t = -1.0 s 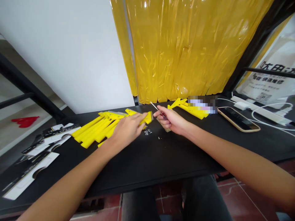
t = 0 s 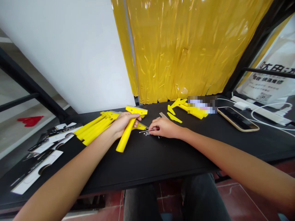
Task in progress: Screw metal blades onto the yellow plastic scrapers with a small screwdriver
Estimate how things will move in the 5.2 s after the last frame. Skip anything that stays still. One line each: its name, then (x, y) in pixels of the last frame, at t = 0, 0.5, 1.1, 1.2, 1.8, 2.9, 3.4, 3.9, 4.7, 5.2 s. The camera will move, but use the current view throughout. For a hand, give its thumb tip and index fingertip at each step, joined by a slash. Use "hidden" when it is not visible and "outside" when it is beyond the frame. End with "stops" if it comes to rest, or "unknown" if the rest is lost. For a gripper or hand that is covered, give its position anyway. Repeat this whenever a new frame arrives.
yellow plastic scraper: (129, 129) (129, 131) (132, 132) (133, 134) (134, 136) (133, 132) stops
small screwdriver: (151, 130) (150, 131) (159, 110) (158, 114) (156, 117) (159, 108) (158, 109) stops
left hand: (141, 115)/(140, 118) (143, 116)/(141, 120) (147, 118)/(146, 123) (150, 120)/(147, 125) (151, 122)/(147, 128) (144, 115)/(141, 120) stops
right hand: (151, 133)/(149, 133) (149, 134)/(147, 134) (153, 115)/(153, 116) (152, 116)/(152, 118) (150, 118)/(153, 120) (158, 108)/(159, 108) (157, 110)/(158, 110) (156, 109)/(162, 110) (157, 108)/(161, 115) (157, 110)/(160, 111)

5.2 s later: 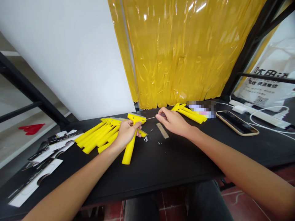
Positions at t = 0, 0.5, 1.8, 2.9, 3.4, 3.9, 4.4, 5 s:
yellow plastic scraper: (131, 138) (130, 136) (129, 126) (133, 126) (133, 126) (134, 126) (133, 126) (130, 123)
left hand: (143, 122)/(141, 128) (140, 120)/(138, 125) (135, 118)/(134, 123) (139, 119)/(139, 112) (140, 120)/(141, 112) (141, 120)/(142, 112) (140, 120)/(142, 112) (136, 117)/(137, 111)
right hand: (157, 116)/(160, 117) (156, 120)/(157, 121) (156, 119)/(155, 122) (157, 116)/(158, 121) (156, 119)/(157, 123) (156, 119)/(155, 118) (157, 121)/(154, 118) (156, 119)/(154, 111)

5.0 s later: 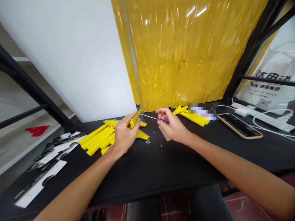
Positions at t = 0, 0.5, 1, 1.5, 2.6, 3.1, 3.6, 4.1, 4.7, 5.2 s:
yellow plastic scraper: (133, 125) (133, 126) (132, 125) (129, 130) (129, 132) (129, 133) (129, 132) (130, 133) (127, 131) (117, 130)
small screwdriver: (158, 120) (158, 117) (158, 117) (154, 120) (155, 122) (155, 121) (155, 122) (156, 123) (160, 118) (182, 100)
left hand: (139, 120)/(139, 113) (139, 120)/(140, 113) (138, 119)/(138, 112) (138, 119)/(137, 118) (140, 120)/(140, 128) (141, 120)/(140, 127) (140, 121)/(140, 125) (140, 121)/(139, 125) (135, 118)/(133, 122) (127, 126)/(123, 120)
right hand: (159, 122)/(156, 114) (161, 116)/(159, 113) (159, 118)/(159, 119) (156, 125)/(156, 123) (156, 124)/(158, 128) (156, 121)/(163, 130) (156, 120)/(164, 129) (157, 122)/(164, 128) (161, 117)/(164, 123) (183, 105)/(183, 104)

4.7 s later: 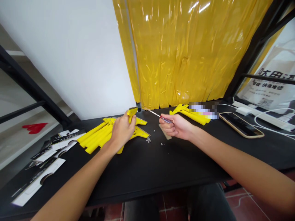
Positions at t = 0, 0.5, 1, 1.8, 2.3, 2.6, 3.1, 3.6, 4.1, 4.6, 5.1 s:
yellow plastic scraper: (126, 129) (116, 128) (112, 131) (114, 132) stops
small screwdriver: (160, 117) (183, 99) (186, 110) (159, 117) (165, 114) (168, 118) (168, 120) (167, 124) (167, 126) (169, 115) (162, 119)
yellow plastic scraper: (191, 115) (191, 115) (191, 113) (156, 126) (136, 130) (131, 138) (132, 140) (132, 146) (134, 147) (134, 148) (137, 152)
metal blade: (165, 132) (165, 132) (165, 132) (165, 132) (165, 132) (165, 132) (167, 130) (166, 131) (167, 132) (168, 134) (163, 141)
left hand: (135, 116)/(133, 120) (127, 124)/(123, 118) (124, 125)/(117, 122) (144, 117)/(145, 122) (137, 116)/(139, 119) (143, 123)/(144, 130) (150, 126)/(145, 137) (155, 135)/(148, 142) (157, 139)/(147, 145) (155, 134)/(147, 144) (160, 141)/(157, 146)
right hand: (161, 115)/(165, 122) (184, 103)/(183, 102) (184, 114)/(188, 113) (157, 119)/(156, 125) (161, 118)/(158, 120) (163, 126)/(168, 125) (168, 134)/(164, 123) (168, 139)/(159, 120) (169, 141)/(159, 120) (162, 127)/(162, 121) (154, 129)/(151, 126)

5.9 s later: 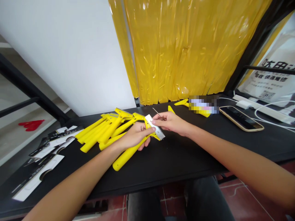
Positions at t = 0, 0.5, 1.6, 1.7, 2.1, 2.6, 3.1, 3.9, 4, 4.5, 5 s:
small screwdriver: (159, 115) (159, 118) (176, 113) (177, 113) (172, 116) (167, 110) (163, 111) (161, 114) (161, 114) (162, 114) (159, 116)
yellow plastic scraper: (134, 148) (133, 148) (126, 141) (127, 141) (127, 142) (127, 142) (129, 143) stops
metal blade: (155, 127) (154, 128) (145, 120) (145, 120) (145, 121) (147, 122) (148, 124) (147, 123) (147, 123) (149, 125) (150, 126)
small yellow clamp plate: (179, 119) (179, 119) (179, 119) (179, 119) (173, 117) (161, 118) (154, 117) (150, 122) (151, 122) (150, 124) (149, 127)
left hand: (158, 129)/(152, 141) (157, 130)/(149, 143) (148, 122)/(140, 136) (148, 122)/(141, 136) (149, 122)/(142, 136) (150, 124)/(144, 137) (152, 126)/(146, 138) (150, 126)/(147, 135) (150, 126)/(147, 134) (149, 129)/(148, 136) (151, 131)/(149, 137)
right hand: (151, 123)/(151, 124) (150, 124)/(154, 128) (175, 121)/(179, 119) (175, 121)/(179, 120) (174, 118)/(175, 117) (164, 115)/(169, 115) (155, 120)/(155, 107) (152, 123)/(150, 118) (152, 123)/(151, 119) (151, 125)/(152, 123) (150, 126)/(152, 126)

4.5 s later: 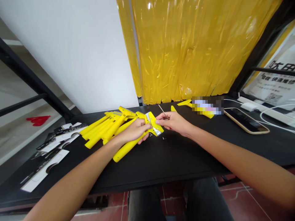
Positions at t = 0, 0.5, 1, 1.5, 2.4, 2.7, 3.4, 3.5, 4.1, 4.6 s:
small screwdriver: (165, 114) (163, 115) (160, 119) (159, 119) (156, 133) (155, 131) (156, 131) (156, 131) (162, 116) (158, 124)
yellow plastic scraper: (132, 141) (133, 142) (133, 143) (133, 142) (131, 130) (131, 132) (130, 131) (130, 130) (132, 134) (136, 137)
metal blade: (153, 124) (154, 125) (156, 126) (157, 128) (142, 111) (143, 113) (142, 113) (142, 113) (147, 114) (149, 114)
small yellow clamp plate: (155, 122) (155, 125) (154, 126) (154, 128) (136, 115) (137, 118) (137, 116) (137, 116) (144, 117) (145, 118)
left hand: (152, 128)/(150, 135) (154, 130)/(152, 136) (157, 132)/(154, 137) (156, 134)/(147, 143) (145, 114)/(141, 117) (146, 117)/(141, 121) (144, 116)/(141, 120) (145, 116)/(141, 121) (149, 119)/(143, 123) (155, 121)/(150, 126)
right hand: (155, 123)/(155, 122) (153, 125)/(155, 125) (151, 129)/(155, 127) (152, 131)/(155, 129) (153, 138)/(148, 136) (154, 136)/(149, 136) (155, 133)/(153, 134) (155, 133)/(154, 134) (156, 122)/(155, 123) (155, 125)/(154, 126)

